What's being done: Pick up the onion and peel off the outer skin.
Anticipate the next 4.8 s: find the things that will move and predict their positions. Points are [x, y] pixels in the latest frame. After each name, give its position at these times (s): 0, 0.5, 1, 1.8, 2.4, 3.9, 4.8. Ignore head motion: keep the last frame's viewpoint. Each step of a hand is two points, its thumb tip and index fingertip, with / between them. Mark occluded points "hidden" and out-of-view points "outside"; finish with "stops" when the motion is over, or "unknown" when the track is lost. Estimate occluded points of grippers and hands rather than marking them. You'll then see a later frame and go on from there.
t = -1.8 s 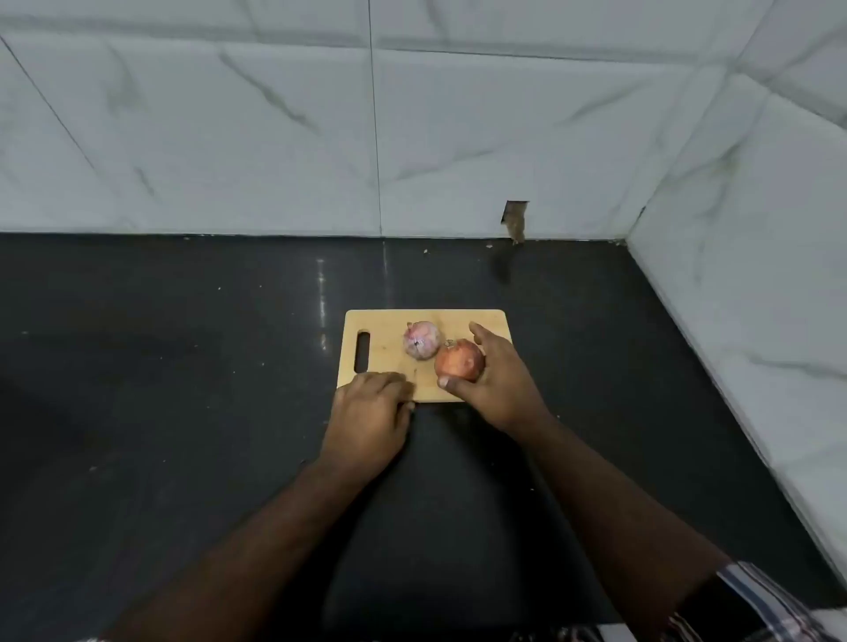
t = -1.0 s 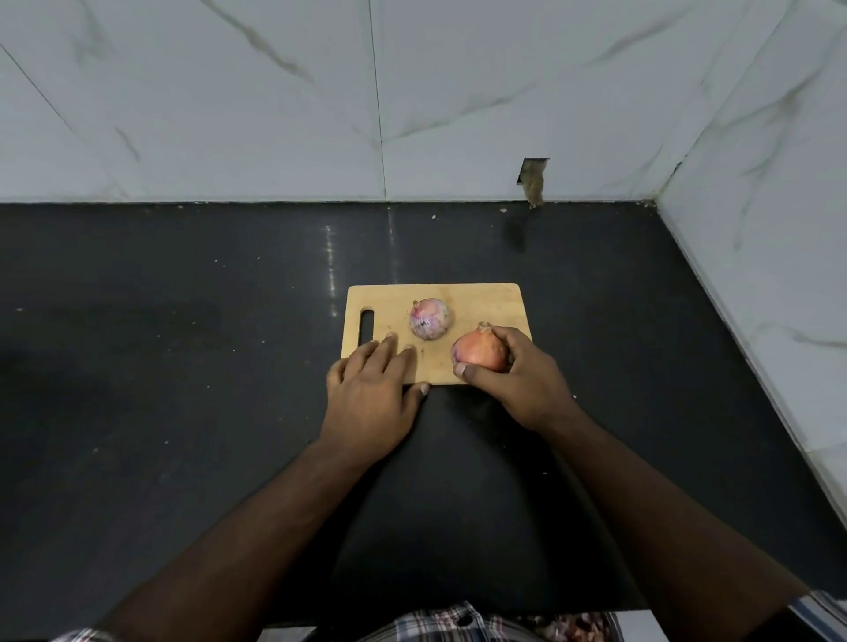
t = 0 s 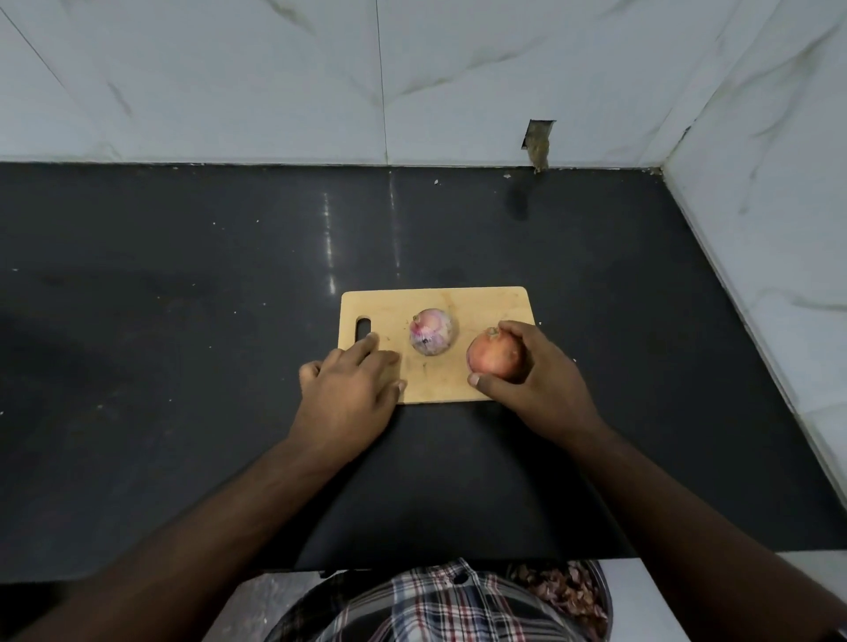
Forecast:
large red onion: [495, 355] [453, 360] [454, 379] [449, 421] [445, 423] [459, 438] [453, 439]
left hand: [398, 378]/[396, 353] [453, 372]/[448, 325] [461, 418]/[460, 353] [467, 457]/[450, 385] [463, 456]/[452, 391] [476, 467]/[459, 403] [482, 477]/[459, 408]
right hand: [473, 380]/[499, 325] [437, 408]/[460, 314] [463, 421]/[466, 340] [481, 408]/[469, 396] [474, 419]/[467, 407] [490, 424]/[474, 400] [463, 422]/[460, 416]

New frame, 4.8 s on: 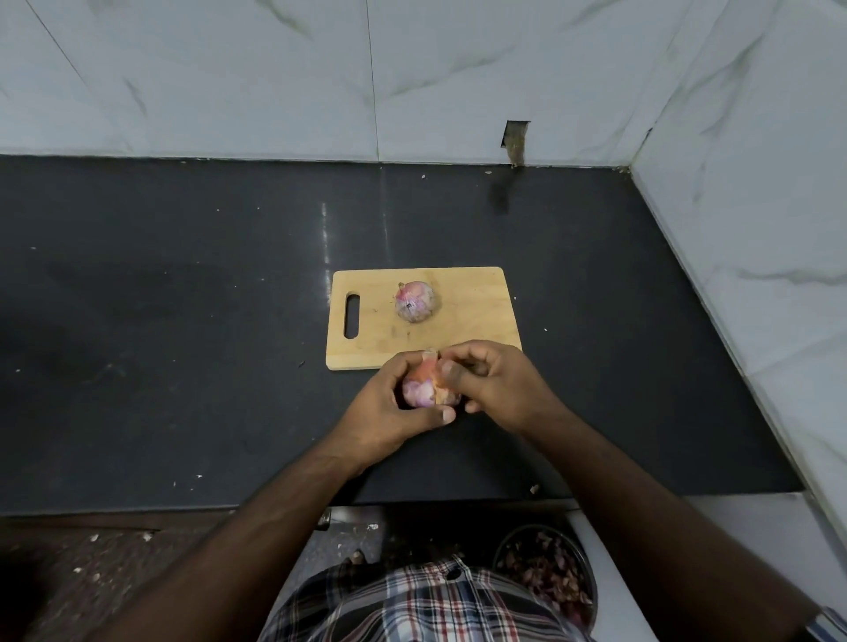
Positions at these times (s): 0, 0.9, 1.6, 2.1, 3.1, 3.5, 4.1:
large red onion: [429, 384] [417, 402] [401, 380] [390, 390] [415, 374] [415, 372] [406, 376]
large orange-brown piece of onion skin: hidden hidden hidden [436, 372] hidden hidden [475, 385]
left hand: [453, 415]/[436, 362] [426, 439]/[427, 387] [437, 404]/[413, 361] [415, 399]/[402, 363] [388, 369]/[412, 361] [388, 366]/[420, 359] [403, 376]/[413, 357]
right hand: [438, 368]/[435, 361] [439, 369]/[434, 374] [425, 376]/[416, 356] [463, 369]/[453, 357] [403, 409]/[415, 337] [416, 399]/[435, 348] [477, 376]/[466, 367]

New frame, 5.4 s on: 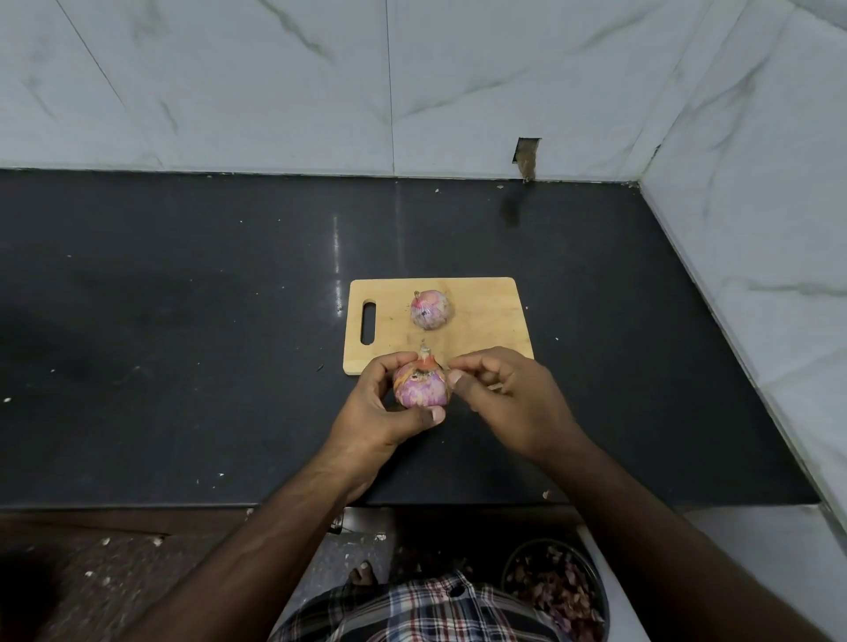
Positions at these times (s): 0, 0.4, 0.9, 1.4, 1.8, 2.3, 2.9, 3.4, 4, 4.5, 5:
left hand: [447, 417]/[425, 362] [448, 428]/[423, 367] [451, 424]/[421, 363] [452, 423]/[424, 363] [453, 426]/[423, 365] [454, 430]/[429, 367] [441, 411]/[442, 367] [439, 405]/[443, 369] [438, 410]/[444, 374] [437, 399]/[443, 368] [425, 379]/[428, 356]
right hand: [454, 374]/[448, 366] [456, 387]/[457, 393] [454, 389]/[452, 393] [458, 390]/[453, 370] [458, 391]/[451, 370] [466, 385]/[466, 367] [453, 411]/[449, 369] [445, 408]/[451, 383] [449, 414]/[451, 389] [455, 391]/[450, 371] [464, 403]/[451, 392]

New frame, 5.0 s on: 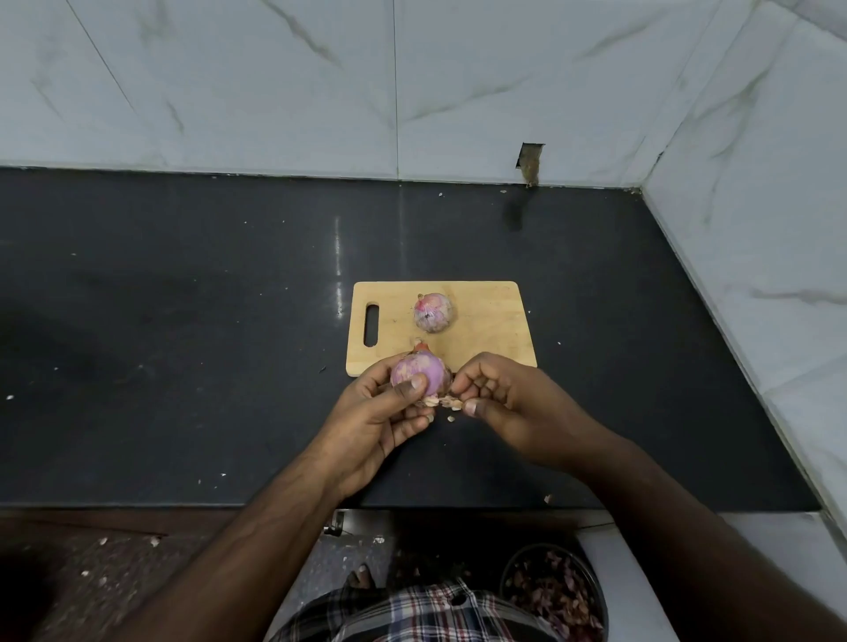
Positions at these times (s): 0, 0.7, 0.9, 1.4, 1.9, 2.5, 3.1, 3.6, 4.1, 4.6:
large red onion: [420, 375] [426, 377] [427, 377] [429, 377] [428, 381] [425, 386] [430, 399] [432, 406] [436, 410] [426, 412]
left hand: [428, 382]/[431, 358] [437, 378]/[432, 365] [434, 375]/[428, 368] [425, 376]/[435, 371] [424, 387]/[432, 369] [420, 404]/[436, 366] [428, 422]/[442, 371] [449, 426]/[450, 381] [445, 436]/[450, 385] [437, 444]/[447, 388]
right hand: [467, 405]/[454, 394] [439, 399]/[445, 376] [457, 381]/[456, 377] [476, 372]/[475, 357] [459, 381]/[453, 371] [476, 373]/[478, 356] [457, 380]/[443, 373] [465, 373]/[459, 378] [500, 366]/[491, 370] [464, 357]/[468, 339]

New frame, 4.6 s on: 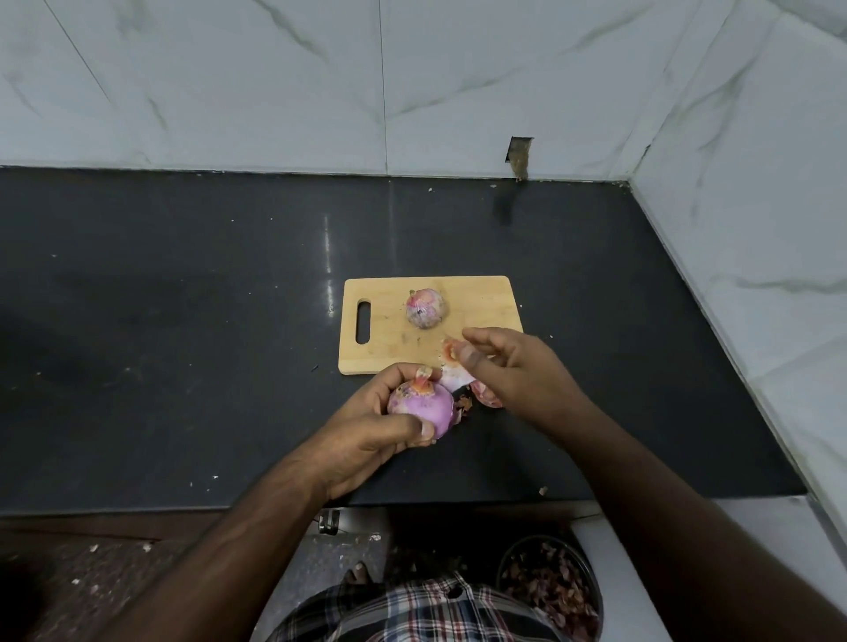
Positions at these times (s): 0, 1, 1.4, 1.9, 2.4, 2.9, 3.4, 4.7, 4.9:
large red onion: [421, 408] [402, 403] [394, 403] [415, 401] [408, 376] [422, 368] [422, 370] [427, 361] [432, 365]
pale pink piece of onion skin: [457, 369] [517, 389] [520, 387] hidden hidden hidden hidden hidden hidden
left hand: [432, 440]/[441, 384] [413, 385]/[426, 368] [391, 362]/[428, 385] [416, 358]/[447, 381] [405, 334]/[442, 359] [406, 326]/[444, 351] [409, 322]/[447, 349] [435, 365]/[437, 341] [445, 379]/[440, 336]
right hand: [458, 352]/[461, 334] [505, 365]/[495, 345] [500, 360]/[496, 338] [443, 393]/[420, 336] [464, 356]/[461, 345] [462, 373]/[461, 322] [445, 366]/[437, 351] [459, 352]/[460, 316] [445, 368]/[444, 330]

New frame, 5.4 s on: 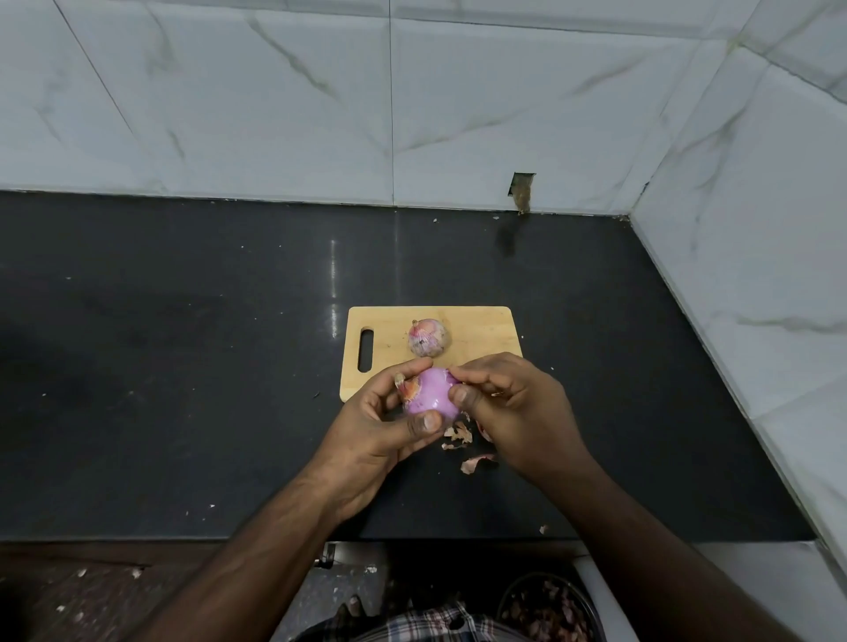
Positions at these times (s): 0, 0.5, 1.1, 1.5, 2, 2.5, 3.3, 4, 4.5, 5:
large red onion: [430, 397] [431, 397] [426, 383] [411, 387] [403, 383] [412, 385] [424, 390] [427, 398] [448, 393] [448, 400]
thin purple piece of onion skin: hidden hidden [456, 396] [482, 467] stops
left hand: [443, 422]/[435, 366] [446, 430]/[434, 367] [414, 372]/[433, 373] [390, 367]/[432, 387] [388, 362]/[424, 382] [396, 361]/[433, 387] [413, 363]/[444, 386] [416, 365]/[444, 395] [472, 388]/[453, 359] [471, 409]/[461, 362]
right hand: [456, 391]/[450, 368] [462, 385]/[461, 390] [475, 392]/[466, 394] [498, 406]/[478, 377] [442, 401]/[428, 402] [443, 400]/[449, 361] [429, 409]/[435, 363] [448, 404]/[444, 370] [477, 378]/[464, 387] [476, 396]/[476, 432]

